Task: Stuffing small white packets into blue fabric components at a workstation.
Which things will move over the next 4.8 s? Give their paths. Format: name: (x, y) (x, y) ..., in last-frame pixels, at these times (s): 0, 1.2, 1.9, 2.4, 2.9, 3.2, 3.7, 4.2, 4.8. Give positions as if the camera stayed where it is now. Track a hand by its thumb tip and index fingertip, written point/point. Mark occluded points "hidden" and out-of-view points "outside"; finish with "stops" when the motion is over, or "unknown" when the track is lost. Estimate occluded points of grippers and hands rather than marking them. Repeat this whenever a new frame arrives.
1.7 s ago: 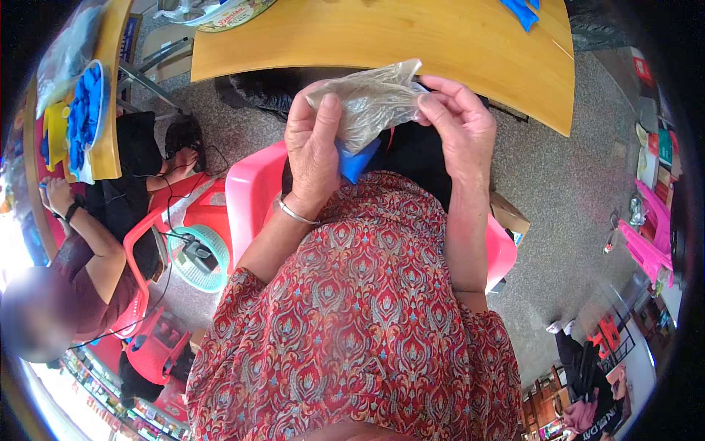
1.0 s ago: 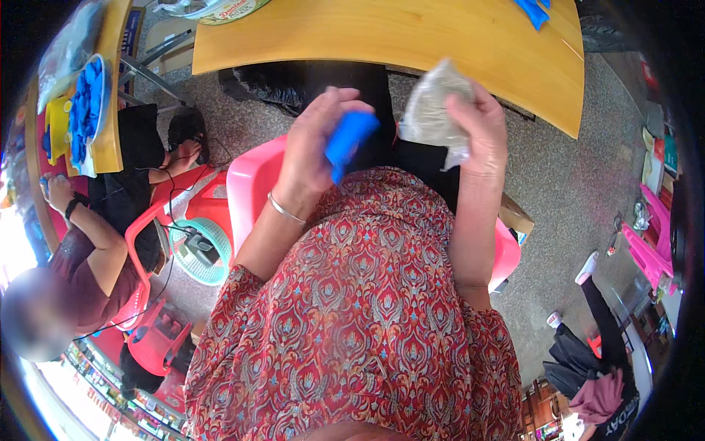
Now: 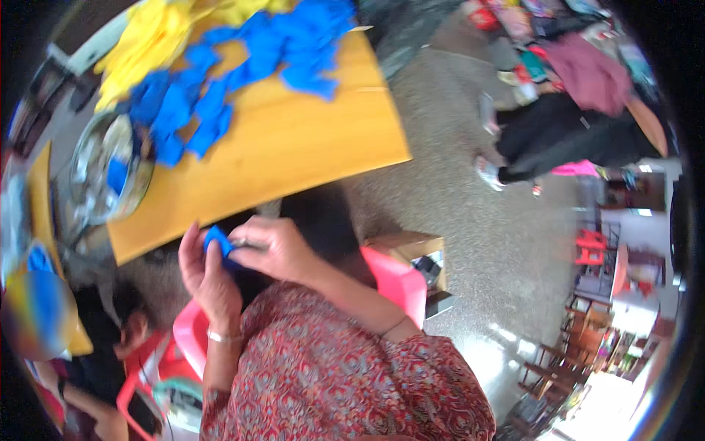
blue fabric pouch: (219, 244) (229, 191) (238, 218) (239, 218) (238, 196) (237, 193) (240, 200) (250, 198) (256, 206)
small translucent whitish packet: (243, 243) (244, 205) (265, 204) (269, 203) (267, 224) (270, 230) (274, 217) (280, 219) (283, 221)
left hand: (213, 241)/(196, 223) (231, 218)/(228, 213) (230, 219)/(228, 213) (232, 223)/(228, 219) (232, 216)/(227, 213) (239, 218)/(235, 212) (245, 222)/(240, 218) (258, 225)/(257, 219) (262, 231)/(260, 225)
right hand: (237, 255)/(234, 239) (237, 212)/(233, 201) (244, 215)/(248, 197) (246, 210)/(248, 201) (258, 221)/(250, 190) (258, 229)/(253, 212) (258, 218)/(258, 206) (264, 217)/(260, 192) (266, 216)/(269, 204)

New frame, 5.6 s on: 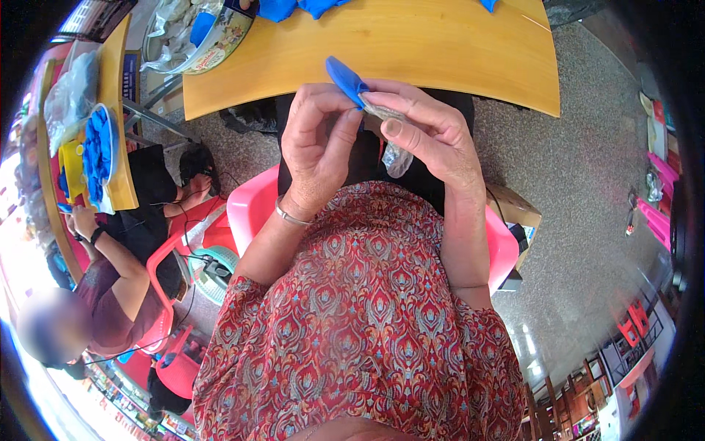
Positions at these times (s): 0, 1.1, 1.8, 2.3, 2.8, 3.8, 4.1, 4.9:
blue fabric pouch: (348, 84) (366, 99) (355, 104) (331, 97) (352, 97) (373, 98) (371, 104) (375, 118)
small translucent whitish packet: (391, 130) (406, 122) (399, 125) (363, 126) (383, 136) (393, 135) (394, 136) (406, 124)
left hand: (358, 115)/(351, 110) (375, 132)/(372, 125) (345, 106)/(355, 87) (320, 97)/(339, 79) (331, 88)/(356, 74) (372, 134)/(365, 115) (369, 141)/(368, 132) (361, 114)/(375, 97)
right hand: (385, 126)/(369, 101) (376, 102)/(381, 86) (372, 108)/(382, 99) (346, 156)/(345, 101) (374, 123)/(363, 91) (380, 107)/(384, 88) (383, 102)/(386, 89) (382, 111)/(395, 97)

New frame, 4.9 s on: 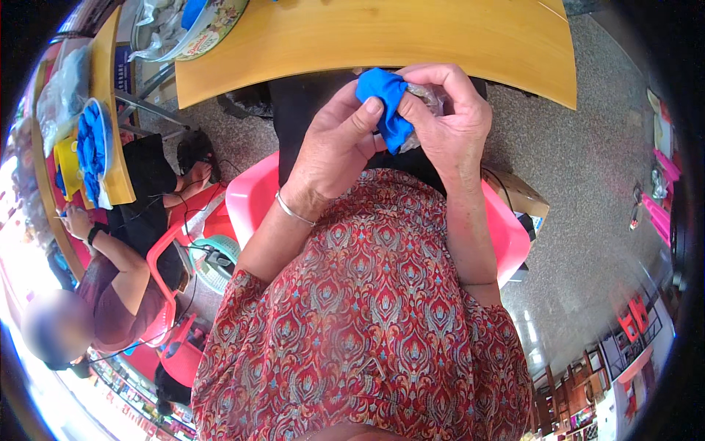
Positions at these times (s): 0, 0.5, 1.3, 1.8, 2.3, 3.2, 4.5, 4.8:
blue fabric pouch: (386, 103) (366, 97) (355, 97) (376, 83) (380, 70) (387, 76) (334, 78) (352, 79)
small translucent whitish packet: (420, 109) (405, 95) (388, 116) (402, 128) (400, 122) (408, 127) (372, 99) (394, 105)
left hand: (371, 98)/(386, 79) (353, 94)/(371, 67) (346, 107)/(365, 50) (367, 106)/(341, 65) (369, 93)/(366, 88) (376, 102)/(367, 90) (325, 85)/(351, 51) (329, 86)/(326, 42)
right hand: (394, 95)/(408, 80) (401, 97)/(405, 75) (382, 123)/(383, 106) (388, 107)/(398, 97) (388, 99)/(400, 86) (399, 99)/(404, 65) (351, 125)/(357, 83) (384, 103)/(378, 81)

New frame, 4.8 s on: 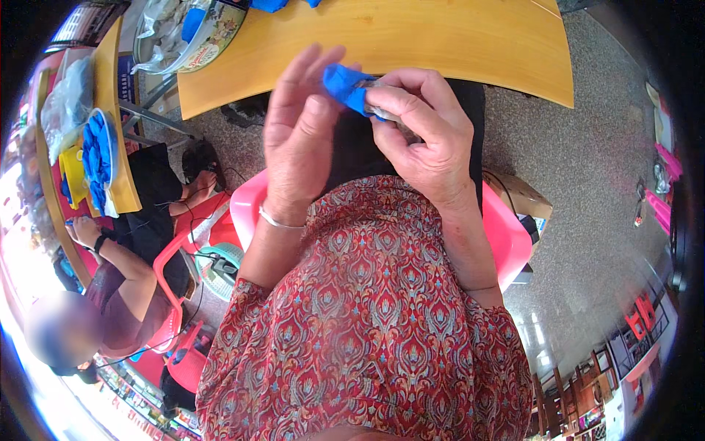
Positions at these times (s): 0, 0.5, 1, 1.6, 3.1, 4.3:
blue fabric pouch: (348, 89) (357, 95) (357, 100) (358, 105) (368, 106) (354, 99)
small translucent whitish packet: (390, 114) (398, 102) (392, 112) (407, 114) (402, 136) (384, 108)
left hand: (325, 97)/(321, 53) (335, 86)/(334, 70) (326, 88)/(326, 77) (337, 94)/(337, 88) (366, 121)/(376, 102) (357, 115)/(349, 85)
right hand: (381, 111)/(372, 90) (395, 116)/(377, 97) (397, 123)/(376, 106) (395, 130)/(376, 109) (384, 122)/(377, 72) (383, 133)/(383, 72)

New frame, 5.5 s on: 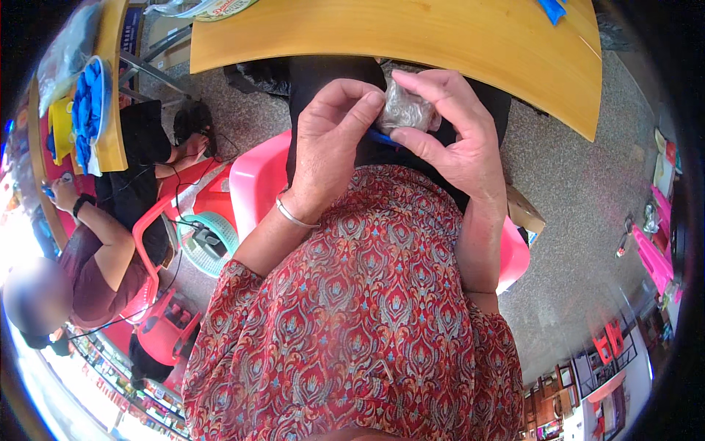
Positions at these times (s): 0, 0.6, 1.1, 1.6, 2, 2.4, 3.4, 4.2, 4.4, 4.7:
blue fabric pouch: (380, 137) (371, 120) (395, 130) (376, 117) (383, 78) (394, 82) (379, 108) (379, 96) (371, 93) (380, 104)
small translucent whitish packet: (404, 110) (406, 123) (425, 113) (413, 125) (425, 108) (439, 104) (414, 122) (415, 118) (400, 114) (420, 114)
left hand: (372, 99)/(377, 96) (347, 85)/(369, 88) (377, 108)/(374, 92) (374, 90)/(371, 81) (397, 118)/(376, 114) (398, 118)/(385, 115) (367, 88)/(377, 85) (361, 94)/(377, 89) (350, 86)/(372, 85) (349, 89)/(388, 81)
right hand: (401, 131)/(403, 79) (404, 134)/(394, 102) (412, 125)/(410, 89) (412, 132)/(402, 114) (415, 111)/(420, 89) (423, 103)/(433, 84) (394, 145)/(401, 119) (411, 115)/(403, 89) (407, 118)/(397, 102) (402, 122)/(403, 108)

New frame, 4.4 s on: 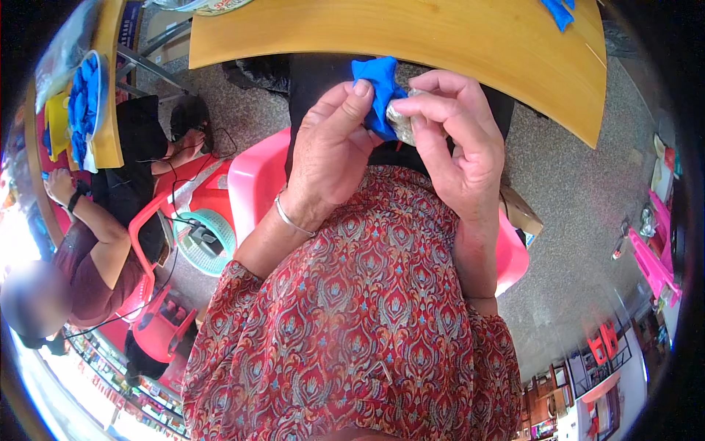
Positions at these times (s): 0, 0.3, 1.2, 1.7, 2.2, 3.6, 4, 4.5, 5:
blue fabric pouch: (379, 94) (386, 105) (394, 93) (391, 82) (390, 89) (389, 110) (390, 113) (394, 90) (410, 81)
small translucent whitish packet: (408, 117) (428, 117) (436, 119) (430, 108) (425, 111) (431, 119) (424, 129) (432, 112) (440, 113)
left hand: (357, 85)/(380, 85) (355, 89)/(395, 81) (384, 108)/(393, 78) (381, 102)/(386, 64) (400, 125)/(403, 101) (397, 131)/(404, 91) (385, 122)/(405, 89) (387, 121)/(375, 108) (405, 111)/(400, 106)
right hand: (415, 121)/(406, 104) (409, 124)/(411, 111) (410, 120)/(410, 99) (406, 119)/(401, 93) (413, 120)/(407, 88) (409, 121)/(422, 104) (416, 132)/(416, 114) (420, 111)/(423, 97) (421, 109)/(429, 82)

